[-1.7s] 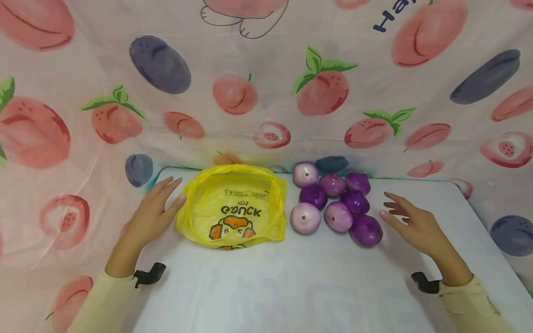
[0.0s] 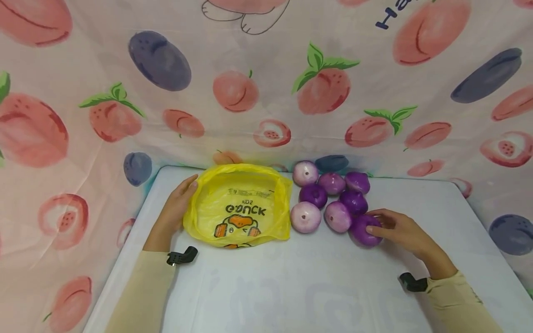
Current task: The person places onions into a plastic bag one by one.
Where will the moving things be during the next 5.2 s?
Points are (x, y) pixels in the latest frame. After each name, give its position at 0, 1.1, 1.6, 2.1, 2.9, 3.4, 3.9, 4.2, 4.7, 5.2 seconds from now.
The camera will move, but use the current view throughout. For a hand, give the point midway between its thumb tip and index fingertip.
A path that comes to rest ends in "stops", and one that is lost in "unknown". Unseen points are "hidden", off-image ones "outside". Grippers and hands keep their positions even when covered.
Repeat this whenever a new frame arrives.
purple onion: (366, 230) (345, 208) (313, 199) (288, 194) (248, 188) (234, 188) (224, 193) (222, 194) stops
right hand: (368, 221) (348, 201) (315, 190) (291, 185) (249, 179) (234, 179) (222, 186) stops

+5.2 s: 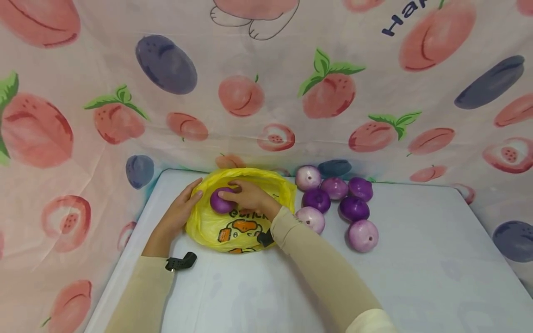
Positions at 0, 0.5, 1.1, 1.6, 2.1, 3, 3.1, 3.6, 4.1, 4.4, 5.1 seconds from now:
pale pink onion: (362, 236) (362, 236) (362, 236) (362, 236) (362, 236) (358, 236) (356, 236) (354, 238) (354, 237) (352, 234) (331, 222)
right hand: (225, 189) (233, 185) (289, 177) (334, 184) (364, 191) (364, 221) (364, 224) (362, 231) (361, 230) (359, 226) (338, 213)

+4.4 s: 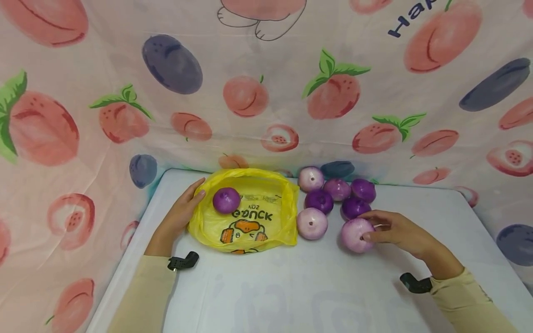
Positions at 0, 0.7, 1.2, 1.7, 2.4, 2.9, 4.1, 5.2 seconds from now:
pale pink onion: (358, 235) (337, 222) (311, 211) (289, 207) (252, 205) (236, 208) (221, 208) (220, 205)
right hand: (362, 227) (341, 214) (317, 203) (295, 197) (256, 196) (239, 200) (225, 199) (227, 201)

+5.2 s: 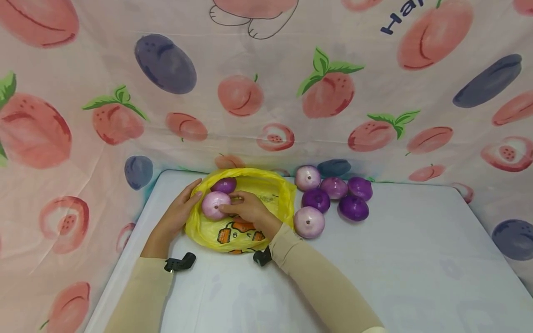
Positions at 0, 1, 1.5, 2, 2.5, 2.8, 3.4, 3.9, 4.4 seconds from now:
right hand: (224, 201) (247, 187) (280, 179) (315, 181) (343, 184) (358, 185) (361, 192) (354, 200) (351, 203)

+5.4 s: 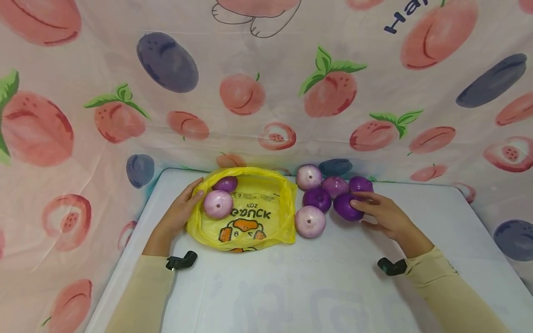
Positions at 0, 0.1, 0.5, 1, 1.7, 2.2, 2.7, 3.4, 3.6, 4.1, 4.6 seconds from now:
dark purple onion: (349, 207) (347, 205) (333, 200) (303, 198) (271, 201) (249, 206) (230, 211) (216, 221) (216, 222) (215, 226) (216, 227)
right hand: (353, 198) (350, 196) (334, 190) (306, 188) (272, 191) (250, 196) (230, 201) (215, 210) (213, 212) (213, 216) (213, 219)

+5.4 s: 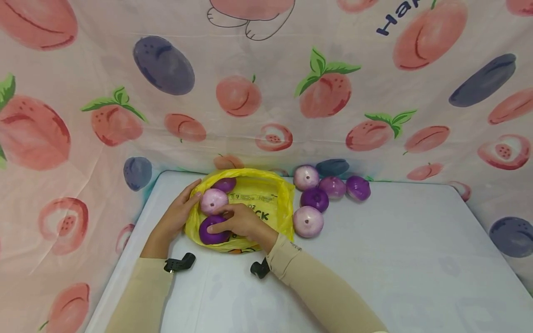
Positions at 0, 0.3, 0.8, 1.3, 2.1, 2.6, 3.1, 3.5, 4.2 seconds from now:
right hand: (211, 221) (211, 221) (215, 219) (232, 210) (285, 181) (316, 169) (347, 168) (360, 170) (363, 174)

